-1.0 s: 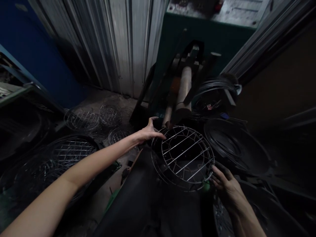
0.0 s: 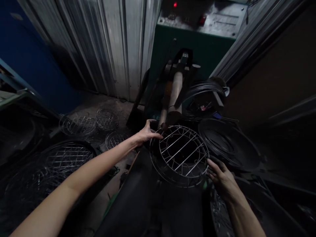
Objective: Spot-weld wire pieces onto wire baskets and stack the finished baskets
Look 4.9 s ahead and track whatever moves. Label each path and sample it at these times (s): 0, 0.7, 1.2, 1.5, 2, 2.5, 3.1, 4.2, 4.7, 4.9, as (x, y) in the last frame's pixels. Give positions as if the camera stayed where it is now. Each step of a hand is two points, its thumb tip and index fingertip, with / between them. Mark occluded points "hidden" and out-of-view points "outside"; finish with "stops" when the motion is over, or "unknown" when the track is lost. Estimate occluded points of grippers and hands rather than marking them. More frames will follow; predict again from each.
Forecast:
round wire basket with grill bars: (181, 155) (173, 165) (141, 157) (141, 150) (144, 148) (146, 147) (147, 148) (148, 146) (143, 168) (141, 185)
round spoked wire frame: (180, 159) (173, 169) (141, 161) (141, 154) (145, 151) (146, 151) (146, 151) (147, 150) (142, 172) (139, 190)
left hand: (163, 137)/(156, 122) (158, 149)/(151, 128) (118, 149)/(106, 133) (119, 141)/(107, 129) (122, 141)/(112, 127) (122, 139)/(112, 126) (124, 143)/(113, 129) (125, 144)/(114, 132) (118, 168)/(109, 146) (114, 181)/(112, 162)
right hand: (205, 160)/(209, 155) (201, 172)/(206, 165) (167, 146)/(173, 140) (166, 138)/(173, 132) (167, 139)/(171, 130) (167, 138)/(167, 132) (168, 137)/(168, 130) (168, 135)/(174, 130) (164, 165)/(173, 152) (162, 186)/(173, 171)

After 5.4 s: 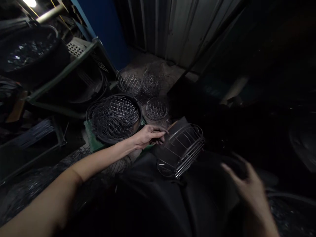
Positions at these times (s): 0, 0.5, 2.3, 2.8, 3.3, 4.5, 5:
round wire basket with grill bars: (182, 150) (214, 162) (174, 128) (143, 84) hidden hidden hidden
round spoked wire frame: (180, 151) (218, 174) hidden hidden (199, 162) (202, 162) (207, 169)
left hand: (166, 133)/(167, 134) (228, 166)/(231, 149) (165, 100)/(163, 99) (143, 107)/(143, 97) (191, 138)/(193, 126) (191, 142)/(193, 134) (194, 146)/(198, 136)
right hand: (219, 161)/(230, 152) (225, 167)/(226, 134) unknown

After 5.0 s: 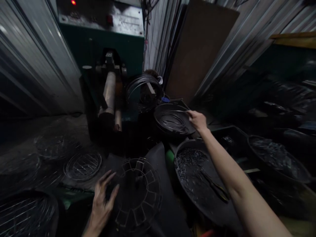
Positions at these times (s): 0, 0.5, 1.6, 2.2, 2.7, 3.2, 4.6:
round spoked wire frame: (137, 193) (123, 205) (137, 188) (139, 185) (141, 192) (144, 190) (127, 176)
large thin wire ring: (175, 116) (151, 183) (137, 189) (139, 185) (141, 191) (143, 187) (126, 169)
left hand: (116, 185)/(114, 173) (92, 182)/(107, 167) (107, 190)/(112, 179) (113, 180)/(116, 173) (117, 183)/(118, 175) (119, 180)/(120, 176) (94, 170)/(96, 167)
right hand: (190, 113)/(187, 111) (162, 154)/(162, 153) (153, 168)/(152, 165) (157, 173)/(158, 167) (168, 204)/(170, 197) (169, 206)/(173, 202) (152, 168)/(151, 166)

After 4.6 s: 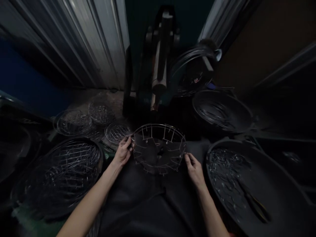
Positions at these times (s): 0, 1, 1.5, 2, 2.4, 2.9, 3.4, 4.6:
round spoked wire frame: (159, 151) (163, 157) (171, 158) (169, 155) (166, 157) (165, 133) (160, 122) (157, 113)
large thin wire ring: (159, 145) (164, 150) (172, 154) (169, 150) (166, 151) (165, 131) (160, 118) (157, 110)
small bent wire piece: hidden hidden hidden (234, 168) (169, 155) (168, 132) (160, 120) (158, 112)
left hand: (133, 137)/(133, 136) (136, 142)/(136, 140) (158, 148)/(162, 143) (155, 141)/(157, 140) (159, 168)/(158, 143) (160, 142)/(158, 128) (150, 120)/(151, 119) (148, 113)/(149, 112)
right hand: (185, 153)/(182, 150) (193, 154)/(187, 150) (229, 156)/(227, 155) (231, 163)/(230, 164) (167, 156)/(169, 161) (167, 134)/(167, 137) (160, 123)/(161, 126) (157, 114)/(158, 117)

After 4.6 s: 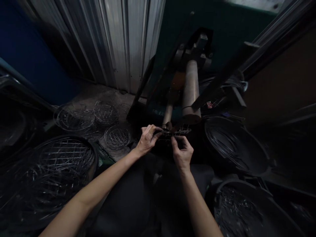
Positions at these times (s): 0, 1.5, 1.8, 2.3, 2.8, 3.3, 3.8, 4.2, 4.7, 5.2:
round spoked wire frame: (171, 135) (168, 174) (177, 168) (174, 155) (170, 142) (170, 138) (170, 137) (169, 137) (170, 137) (173, 171)
large thin wire ring: (171, 132) (168, 169) (178, 164) (175, 150) (170, 137) (170, 134) (170, 133) (169, 133) (170, 133) (173, 167)
small bent wire piece: hidden hidden (212, 193) (180, 151) (174, 139) (173, 136) (173, 135) (172, 134) (174, 135) hidden
left hand: (162, 133)/(162, 131) (156, 176)/(157, 151) (163, 172)/(169, 153) (162, 160)/(166, 144) (159, 147)/(161, 134) (158, 144)/(160, 131) (158, 144)/(160, 131) (158, 142)/(160, 129) (158, 141)/(160, 129) (168, 173)/(174, 155)
right hand: (172, 138)/(171, 139) (237, 230)/(238, 232) (215, 197)/(211, 192) (181, 153)/(178, 155) (173, 141)/(173, 145) (173, 139)/(172, 142) (172, 138)/(172, 141) (172, 136)/(172, 140) (171, 137)/(170, 137) unknown

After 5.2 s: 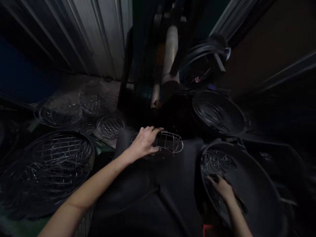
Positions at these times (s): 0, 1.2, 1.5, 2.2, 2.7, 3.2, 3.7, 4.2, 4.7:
round spoked wire frame: (163, 143) (161, 137) (155, 124) (154, 118) (154, 117) (153, 116) (162, 130) (165, 135) (160, 125)
large thin wire ring: (163, 140) (161, 133) (155, 121) (154, 114) (154, 114) (153, 112) (163, 126) (166, 131) (160, 120)
small bent wire piece: hidden (199, 158) (189, 156) (187, 156) (187, 156) (186, 157) (184, 158) (170, 132) (162, 122)
left hand: (159, 146)/(164, 129) (143, 141)/(141, 129) (139, 131)/(134, 122) (141, 126)/(133, 114) (140, 125)/(133, 114) (141, 124)/(133, 112) (147, 136)/(146, 121) (156, 142)/(159, 125) (150, 132)/(152, 117)

